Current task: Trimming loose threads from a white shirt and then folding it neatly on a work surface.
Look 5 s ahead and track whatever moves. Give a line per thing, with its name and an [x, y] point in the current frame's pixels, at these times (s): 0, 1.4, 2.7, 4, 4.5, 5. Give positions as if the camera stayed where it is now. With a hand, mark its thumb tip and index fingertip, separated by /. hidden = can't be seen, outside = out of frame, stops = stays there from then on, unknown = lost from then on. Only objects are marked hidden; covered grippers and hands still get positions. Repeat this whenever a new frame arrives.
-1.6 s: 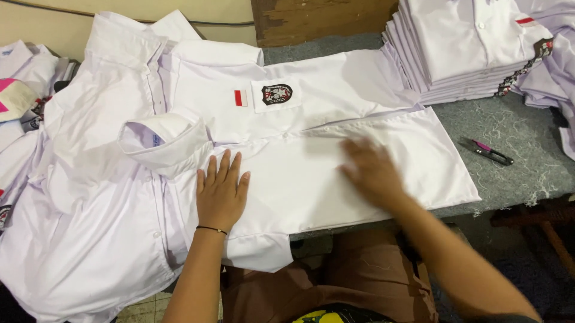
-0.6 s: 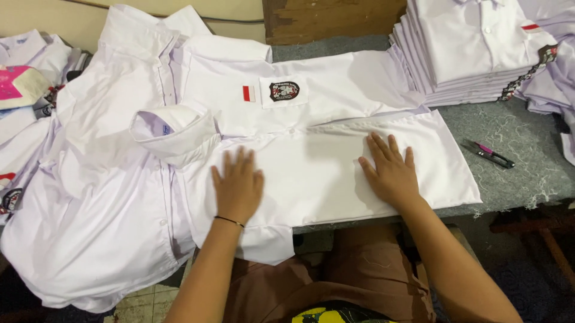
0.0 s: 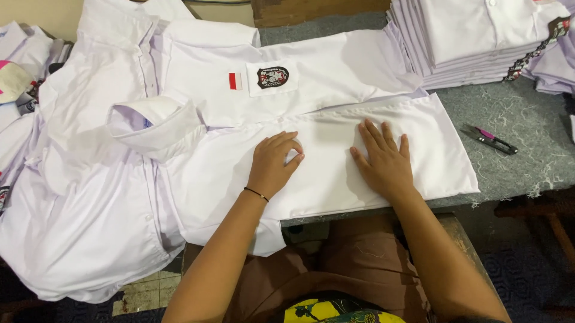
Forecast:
left hand: [301, 157]/[300, 154] [323, 153]/[307, 132] [411, 185]/[390, 140] [455, 235]/[444, 191] [429, 209]/[420, 167] [364, 174]/[363, 157]
right hand: [353, 148]/[361, 126] [399, 137]/[389, 125] [417, 131]/[406, 118] [417, 132]/[407, 119] [427, 132]/[409, 118] [374, 174]/[373, 147]

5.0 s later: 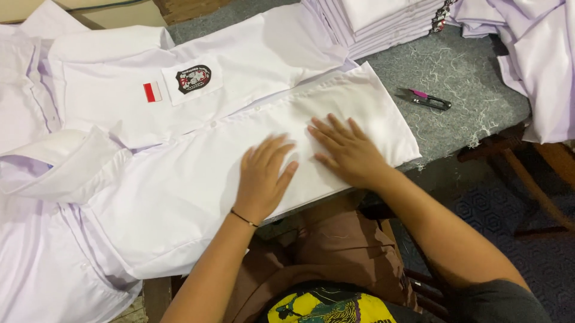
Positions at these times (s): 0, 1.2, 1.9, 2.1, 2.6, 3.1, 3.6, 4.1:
white short-sleeved shirt with badge and flag patch: [217, 126] [217, 126] [217, 126] [217, 126] [217, 126] [212, 127] [205, 133] [205, 133]
left hand: [298, 164]/[296, 147] [272, 186]/[264, 158] [173, 234]/[145, 205] [128, 268]/[105, 257] [170, 200]/[156, 172] [108, 251]/[90, 222] [217, 220]/[210, 189] [140, 250]/[126, 219]
right hand: [316, 159]/[310, 131] [354, 84]/[363, 61] [328, 123]/[329, 96] [329, 124]/[329, 97] [276, 164]/[269, 132] [320, 140]/[319, 111] [229, 210]/[217, 181] [295, 162]/[291, 131]

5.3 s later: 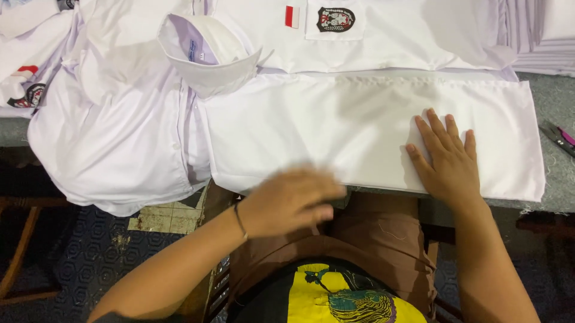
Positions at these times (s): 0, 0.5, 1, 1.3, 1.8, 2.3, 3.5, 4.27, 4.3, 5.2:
left hand: [329, 213]/[346, 191] [333, 186]/[337, 172] [337, 174]/[334, 174] [336, 171]/[334, 174] [336, 170]/[333, 174] stops
right hand: [411, 147]/[418, 117] [401, 156]/[398, 141] [348, 180]/[348, 174] [347, 176]/[348, 175] [353, 171]/[351, 168] [354, 171]/[356, 170] [342, 179]/[347, 163] [340, 177]/[341, 166] [340, 175]/[340, 168] [356, 165]/[358, 165]

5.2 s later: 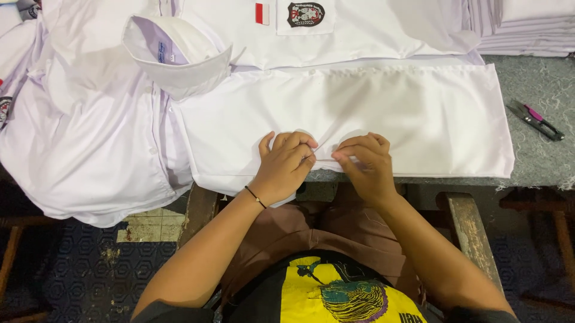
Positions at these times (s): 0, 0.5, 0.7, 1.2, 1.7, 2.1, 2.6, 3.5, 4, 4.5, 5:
pink and black thread snips: [537, 120] [537, 120] [537, 120] [551, 122] [355, 168] [342, 164] [334, 166] stops
left hand: [312, 159]/[308, 166] [312, 159]/[306, 167] [310, 158]/[312, 168] [311, 156]/[311, 169] [313, 159]/[307, 167] [312, 158]/[307, 166] [311, 159]/[307, 167] [315, 171]/[313, 164] [318, 167]/[313, 163] stops
right hand: [333, 155]/[335, 155] [378, 132]/[376, 134] [501, 108]/[502, 94] [543, 125]/[553, 124] [350, 176]/[350, 162] [339, 177]/[345, 165] [333, 174]/[339, 166] [335, 174]/[341, 164] [334, 172]/[340, 164] stops

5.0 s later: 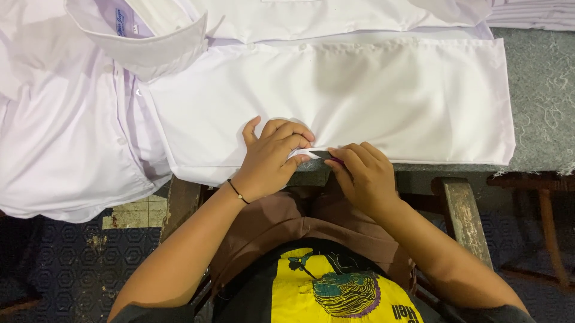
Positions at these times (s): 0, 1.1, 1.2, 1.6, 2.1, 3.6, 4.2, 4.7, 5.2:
white short-sleeved shirt with badge and flag patch: [299, 47] [305, 45] [307, 45] [343, 44] [343, 44] [310, 47] [307, 43] [308, 44] [316, 42]
pink and black thread snips: [333, 159] [556, 99] [553, 105] outside outside outside stops
left hand: [313, 157]/[307, 152] [309, 151]/[311, 152] [313, 158]/[314, 157] [436, 204]/[432, 200] [545, 136]/outside [314, 172]/[316, 157] [321, 155]/[322, 153] stops
right hand: [329, 160]/[334, 154] [542, 94]/[553, 92] [533, 98]/[550, 95] [543, 93]/[568, 82] [547, 105]/[567, 91] [391, 164]/[393, 156] [340, 161]/[343, 160] [359, 196]/[364, 202] [383, 153]/[383, 153]

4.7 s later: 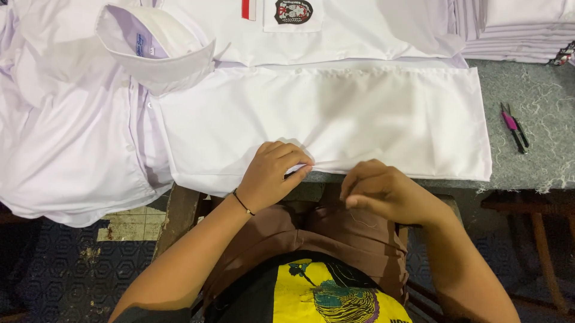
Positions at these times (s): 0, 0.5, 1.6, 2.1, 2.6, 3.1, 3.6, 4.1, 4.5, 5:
left hand: [310, 168]/[310, 164] [310, 171]/[313, 168] [234, 162]/[219, 123] [177, 102]/[144, 88] [165, 111]/[147, 108] [161, 138]/[155, 152] [175, 132]/[137, 104] [129, 76]/[114, 82] [131, 66]/[117, 63] [296, 126]/[301, 97]
right hand: [341, 204]/[346, 209] [367, 167]/[367, 167] [464, 162]/[478, 140] [481, 113]/[487, 132] [481, 115]/[493, 126] [490, 116]/[501, 132] [483, 111]/[496, 120] [490, 94]/[497, 99] [479, 92]/[487, 97] [298, 132]/[298, 106]

